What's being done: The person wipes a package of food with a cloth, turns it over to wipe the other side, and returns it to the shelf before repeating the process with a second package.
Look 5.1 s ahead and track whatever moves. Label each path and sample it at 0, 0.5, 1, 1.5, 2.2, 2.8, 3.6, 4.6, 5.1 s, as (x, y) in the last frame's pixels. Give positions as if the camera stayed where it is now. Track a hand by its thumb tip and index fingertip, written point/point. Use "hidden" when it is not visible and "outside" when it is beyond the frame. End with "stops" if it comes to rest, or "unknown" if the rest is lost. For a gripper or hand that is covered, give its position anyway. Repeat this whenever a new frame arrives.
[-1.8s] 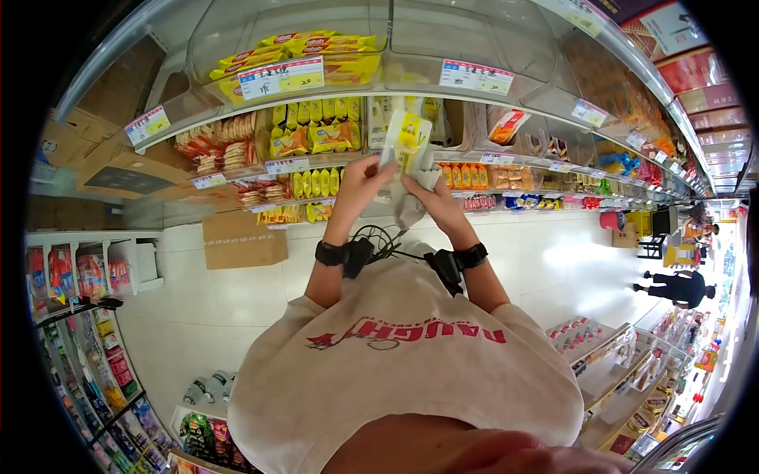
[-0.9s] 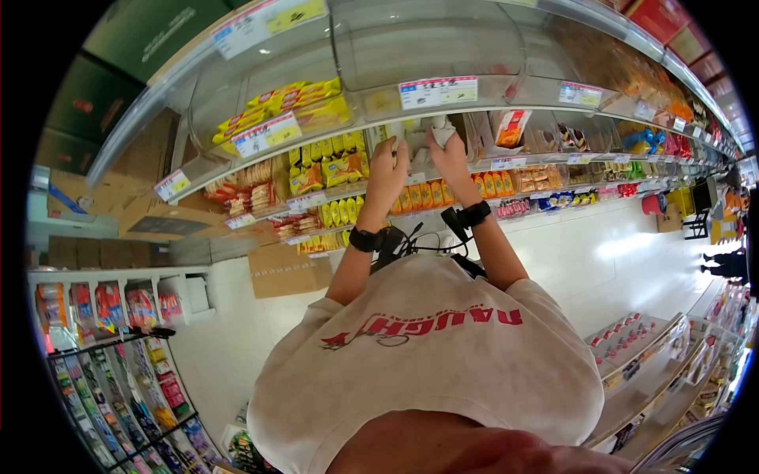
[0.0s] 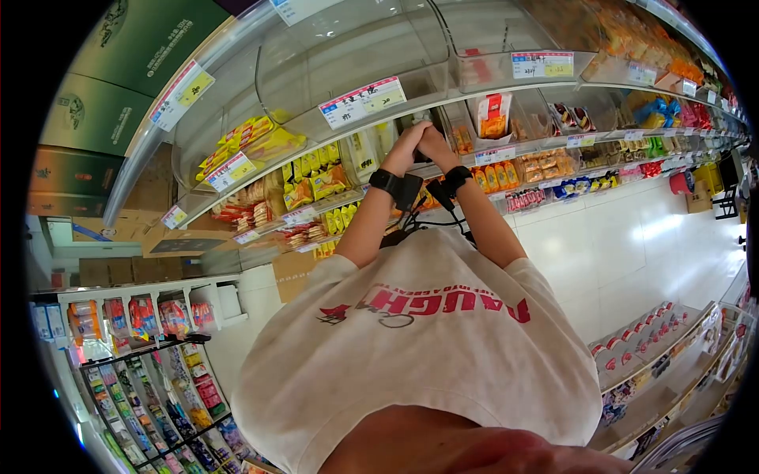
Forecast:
grey cloth: (424, 123) (420, 129) (415, 137) (474, 137) (405, 204) (477, 199) (576, 230) (356, 327) (309, 308)
white and yellow food packet: hidden hidden hidden (408, 153) (383, 180) (452, 195) (548, 204) (319, 297) (317, 309)
left hand: (427, 121)/(435, 128) (419, 118)/(427, 122) (395, 117)/(410, 118) (395, 142)/(401, 150) (366, 184)/(371, 178) (444, 205)/(436, 171) (546, 219)/(544, 197) (281, 328)/(297, 318) (305, 334)/(311, 328)
right hand: (410, 133)/(414, 132) (409, 129)/(421, 120) (411, 145)/(410, 134) (467, 141)/(471, 132) (388, 207)/(392, 198) (457, 194)/(457, 185) (556, 250)/(581, 218) (349, 336)/(344, 321) (303, 315)/(305, 298)

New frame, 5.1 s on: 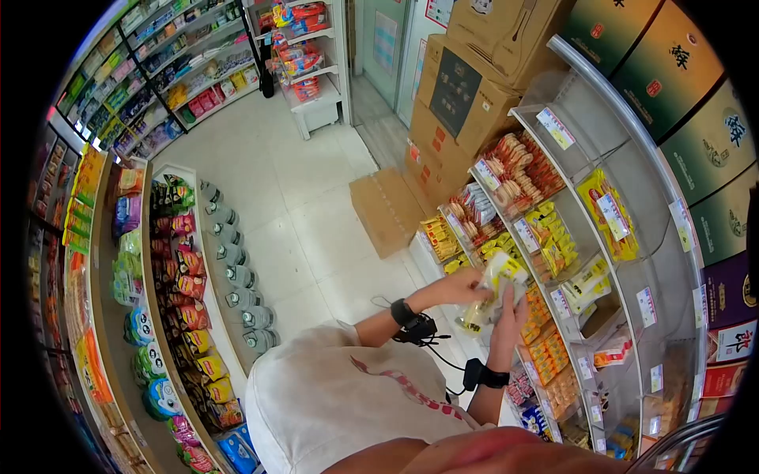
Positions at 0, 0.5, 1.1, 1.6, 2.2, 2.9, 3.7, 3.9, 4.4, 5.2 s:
grey cloth: (512, 292) (528, 323) (564, 403) (587, 395) (575, 306) (594, 314) (589, 311) (588, 309) (609, 346) (596, 357)
white and yellow food packet: (493, 290) (522, 290) (574, 364) (574, 375) (588, 288) (588, 297) (573, 289) (573, 289) hidden hidden
left hand: (492, 295)/(482, 292) (523, 302)/(524, 310) (582, 390)/(582, 383) (576, 380)/(576, 373) (588, 283)/(590, 287) (609, 293)/(603, 284) (603, 306)/(594, 318) (604, 308)/(598, 316) (614, 306)/(605, 311) (601, 329)/(598, 327)
right hand: (511, 289)/(512, 282) (520, 333)/(532, 316) (572, 397)/(568, 390) (602, 382)/(601, 374) (571, 311)/(588, 299) (602, 310)/(597, 308) (593, 306)/(584, 303) (591, 304)/(581, 303) (618, 338)/(620, 335) (605, 356)/(600, 351)

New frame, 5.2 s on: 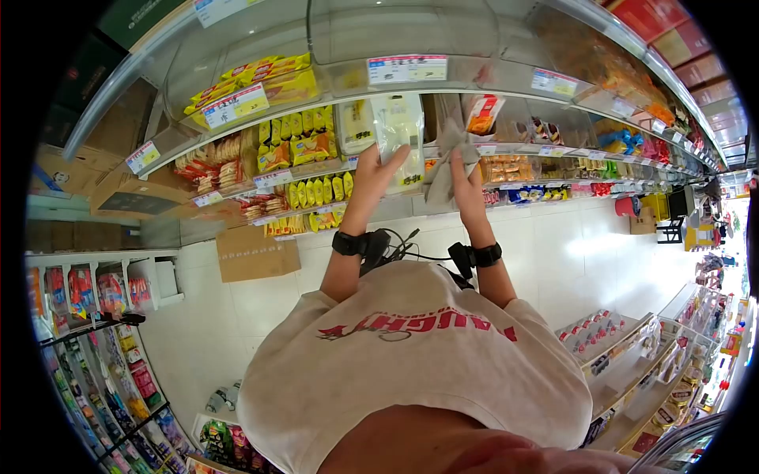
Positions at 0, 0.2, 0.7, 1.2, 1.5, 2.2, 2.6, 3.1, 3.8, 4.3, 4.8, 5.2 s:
grey cloth: (451, 164) (479, 179) (535, 205) (564, 193) (546, 220) (523, 202) (410, 170) (408, 197) (400, 119) (404, 113) stops
white and yellow food packet: (400, 140) (454, 169) (507, 182) (556, 185) (536, 204) (491, 205) (409, 167) (383, 147) (363, 124) (384, 121) stops
left hand: (407, 149)/(407, 147) (464, 181)/(462, 173) (519, 198)/(513, 180) (551, 193)/(550, 200) (556, 209)/(552, 205) (495, 211)/(496, 197) (398, 169)/(411, 165) (358, 153)/(365, 154) (375, 124)/(364, 118) (437, 126)/(422, 112) (432, 127)/(408, 109) (439, 128)/(414, 110)
right hand: (457, 152)/(448, 151) (474, 164)/(466, 160) (545, 184)/(537, 173) (554, 212)/(567, 188) (558, 195)/(540, 190) (521, 179)/(514, 174) (408, 171)/(407, 152) (404, 168)/(402, 166) (395, 104)/(396, 103) (402, 106)/(401, 115) stops

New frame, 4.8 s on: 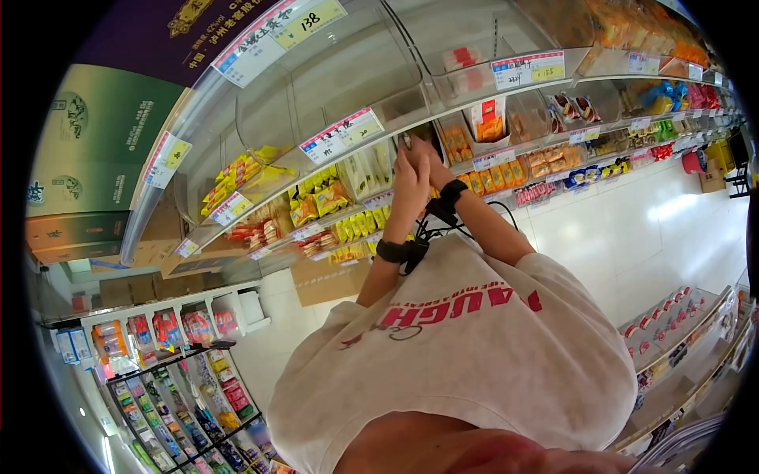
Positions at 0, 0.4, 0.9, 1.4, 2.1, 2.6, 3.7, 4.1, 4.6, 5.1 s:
grey cloth: (406, 141) (408, 141) (408, 140) (409, 142) (406, 139) (431, 190) (547, 239) (570, 258) (578, 277) (574, 254)
white and yellow food packet: hidden hidden hidden hidden hidden (414, 163) (512, 205) (520, 207) (533, 224) (535, 233)
left hand: (425, 157)/(400, 142) (429, 160)/(405, 143) (428, 162)/(401, 147) (427, 164)/(402, 149) (421, 166)/(404, 149) (397, 193)/(398, 183) (502, 249)/(493, 247) (548, 241)/(546, 255) (568, 252)/(562, 241) (555, 275)/(549, 260)
right hand: (401, 141)/(411, 139) (402, 142)/(410, 140) (402, 142)/(408, 136) (403, 145)/(413, 150) (407, 145)/(411, 133) (426, 162)/(426, 160) (528, 230)/(527, 214) (552, 277)/(567, 257) (564, 283)/(561, 275) (557, 258)/(550, 249)

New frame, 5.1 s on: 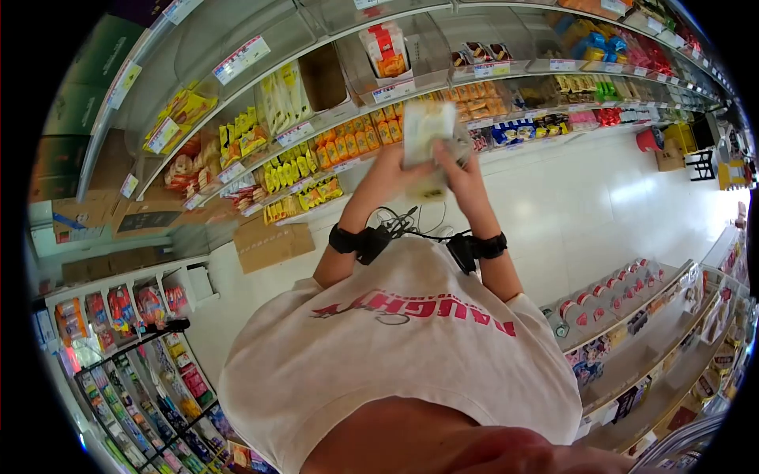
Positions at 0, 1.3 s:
grey cloth: (458, 148) (428, 134)
white and yellow food packet: (427, 145) (401, 107)
left hand: (434, 165)/(431, 157) (385, 110)/(398, 125)
right hand: (436, 150)/(432, 147) (411, 124)/(414, 123)

